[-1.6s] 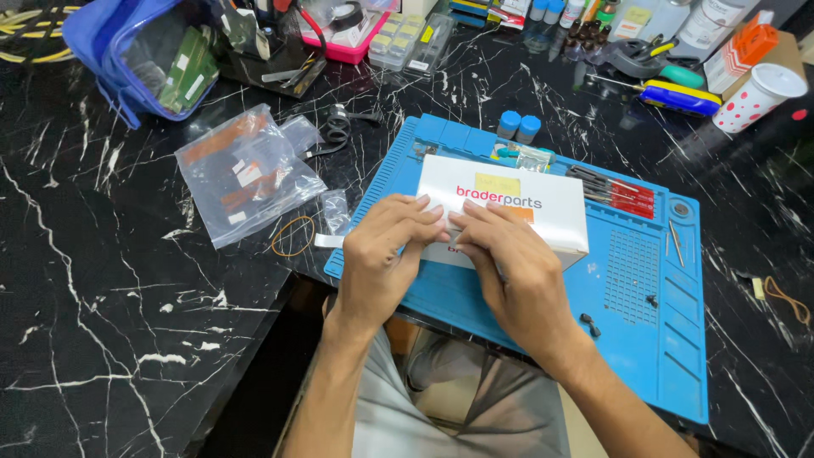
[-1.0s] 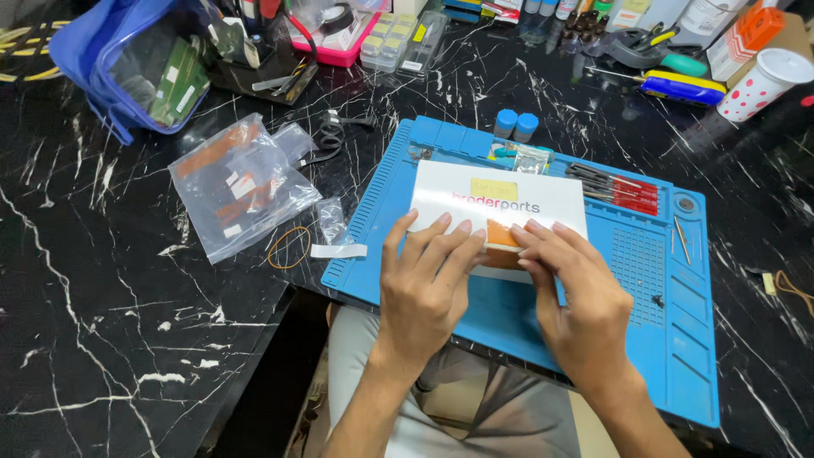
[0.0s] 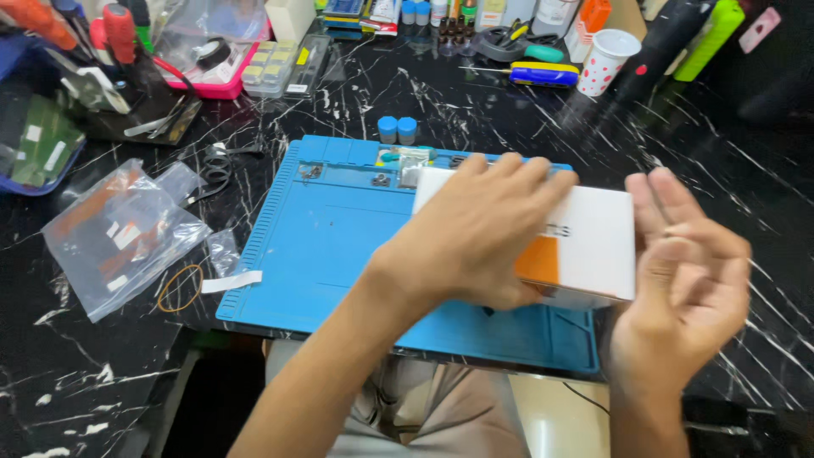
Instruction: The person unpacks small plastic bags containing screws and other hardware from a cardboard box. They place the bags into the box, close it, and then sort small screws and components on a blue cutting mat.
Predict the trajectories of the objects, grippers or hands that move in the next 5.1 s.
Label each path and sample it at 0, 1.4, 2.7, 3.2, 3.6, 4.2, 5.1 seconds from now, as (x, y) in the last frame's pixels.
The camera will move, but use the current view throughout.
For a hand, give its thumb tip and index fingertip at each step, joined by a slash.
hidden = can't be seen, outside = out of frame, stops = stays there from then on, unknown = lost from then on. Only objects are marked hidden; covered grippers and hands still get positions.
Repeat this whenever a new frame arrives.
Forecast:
white braderparts cardboard box: (541, 239) (740, 282) stops
small black component: (534, 270) (534, 270) (606, 280) (601, 281) (609, 279) (594, 282) (571, 285)
left hand: (545, 301)/(564, 191) (488, 311)/(498, 314) (535, 273)/(533, 269) (535, 272)/(531, 269) (533, 271)/(530, 268) (548, 269)/(557, 265) (504, 261)/(516, 267)
right hand: (662, 240)/(673, 236) (588, 279)/(588, 274) (613, 270)/(598, 282) (579, 278)/(577, 274) (587, 273)/(579, 268) (568, 273)/(564, 272) (581, 307)/(577, 296)

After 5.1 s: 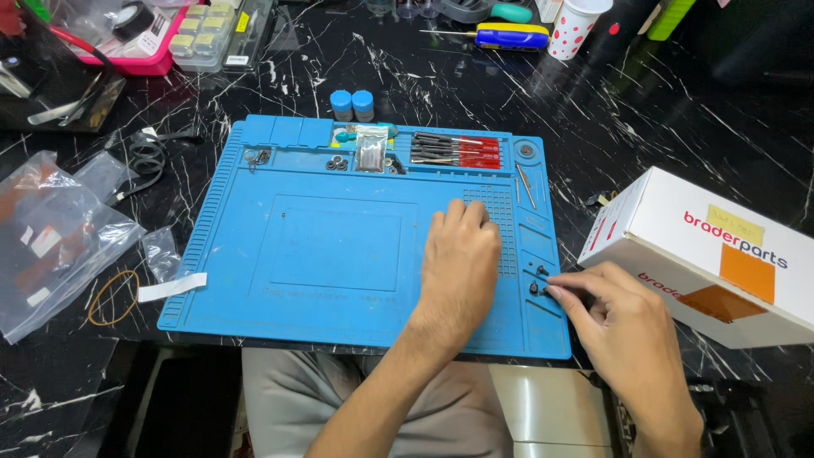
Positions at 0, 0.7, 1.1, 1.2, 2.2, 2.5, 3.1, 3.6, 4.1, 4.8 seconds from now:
tiny screw: hidden hidden hidden hidden hidden hidden hidden (512, 263) (489, 261) hidden
left hand: (473, 246)/(486, 251) (512, 251)/(522, 244) (438, 246)/(457, 232) (444, 242)/(458, 233) (472, 266)/(463, 271) (471, 260)/(464, 270) (472, 268)/(460, 269) (475, 276)/(469, 290) (448, 262)/(442, 263) (324, 200)/(325, 202)
right hand: (553, 292)/(549, 280) (555, 291)/(551, 282) (544, 262)/(539, 255) (544, 261)/(538, 254) (534, 263)/(539, 267) (534, 258)/(547, 262) (512, 234)/(506, 241) (512, 249)/(504, 277) (487, 251)/(479, 272) (348, 185)/(355, 199)

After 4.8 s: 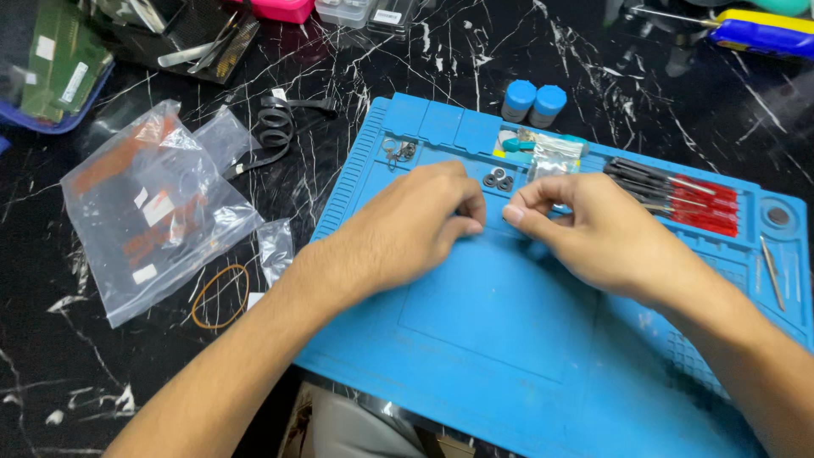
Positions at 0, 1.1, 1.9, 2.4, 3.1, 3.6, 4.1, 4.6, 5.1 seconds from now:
blue compartment lid: (477, 132) (477, 132) (477, 132) (477, 132) (477, 132) (477, 132) (461, 124) (474, 96) (466, 83)
tiny screw: hidden (574, 269) hidden hidden (485, 221) (517, 235) (468, 229) stops
left hand: (471, 227)/(473, 230) (572, 261)/(577, 254) (756, 376)/(784, 366) (600, 263)/(592, 232) (474, 204)/(484, 177) (466, 189)/(486, 172) (456, 164)/(452, 134) (462, 64)/(458, 81) (434, 187)/(435, 173)
right hand: (508, 213)/(509, 231) (586, 265)/(584, 288) (781, 368)/(761, 365) (618, 287)/(613, 266) (491, 219)/(490, 205) (505, 231)/(517, 212) (536, 181)/(531, 181) (537, 181)/(531, 183) (514, 169)/(512, 171)

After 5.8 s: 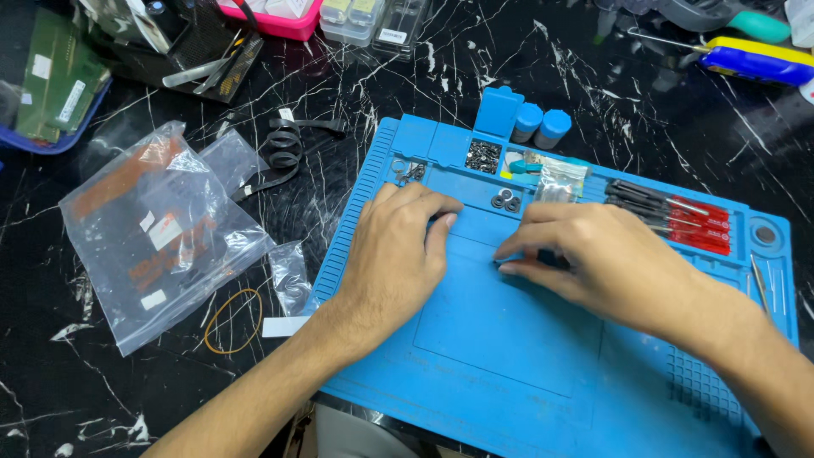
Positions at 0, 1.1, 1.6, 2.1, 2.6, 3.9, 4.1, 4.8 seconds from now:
left hand: (448, 217)/(459, 210) (451, 223)/(460, 215) (440, 217)/(448, 207) (409, 200)/(431, 192) (440, 246)/(437, 238) (418, 247)/(427, 256) stops
right hand: (507, 274)/(498, 262) (504, 153)/(509, 144) (515, 105)/(514, 78) (517, 102)/(515, 91) (491, 101)/(498, 96) (482, 99)/(480, 89) (486, 93)/(478, 86) (477, 90)/(473, 97)

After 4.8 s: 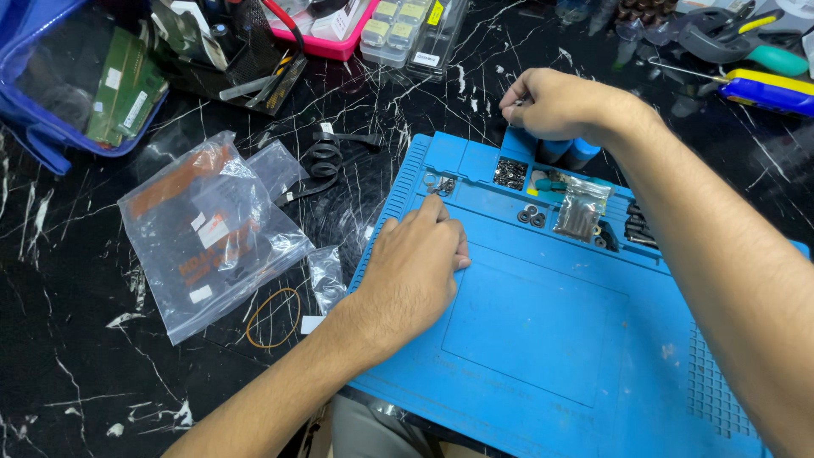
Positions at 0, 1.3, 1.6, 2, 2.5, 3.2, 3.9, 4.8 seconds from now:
blue compartment lid: (519, 144) (503, 171) (508, 172) stops
left hand: (449, 258)/(457, 266) (442, 232)/(443, 241) (493, 218)/(494, 224) (635, 238)/(641, 249) (593, 376)/(644, 379) (603, 456)/outside outside/(684, 452) (499, 341)/(475, 294)
right hand: (509, 113)/(503, 119) (465, 154)/(482, 168) (497, 218)/(484, 201) (620, 249)/(636, 226) (648, 384)/(665, 387) (671, 457)/outside (723, 452)/(704, 450) (530, 259)/(525, 233)

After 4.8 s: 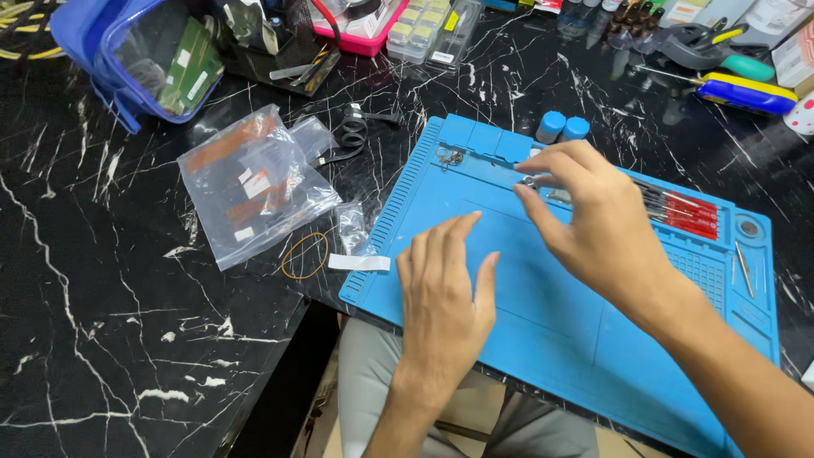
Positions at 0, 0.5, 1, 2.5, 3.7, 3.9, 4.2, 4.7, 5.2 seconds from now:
small clear plastic bag with white label: (352, 230) (362, 223) (488, 267) (607, 305) (559, 309) (538, 302) (555, 301) (554, 276) (529, 244)
left hand: (495, 257)/(478, 215) (379, 263)/(365, 234) (462, 264)/(468, 260) (614, 289)/(608, 281) (598, 300)/(596, 254) (577, 296)/(554, 248) (573, 293)/(571, 284) (552, 270)/(564, 241) (548, 241)/(552, 198)
right hand: (522, 191)/(519, 171) (557, 255)/(510, 244) (535, 273)/(520, 243) (681, 318)/(692, 306) (606, 329)/(605, 300) (592, 323)/(591, 292) (600, 314)/(589, 306) (585, 295)/(580, 294) (574, 252)/(567, 251)

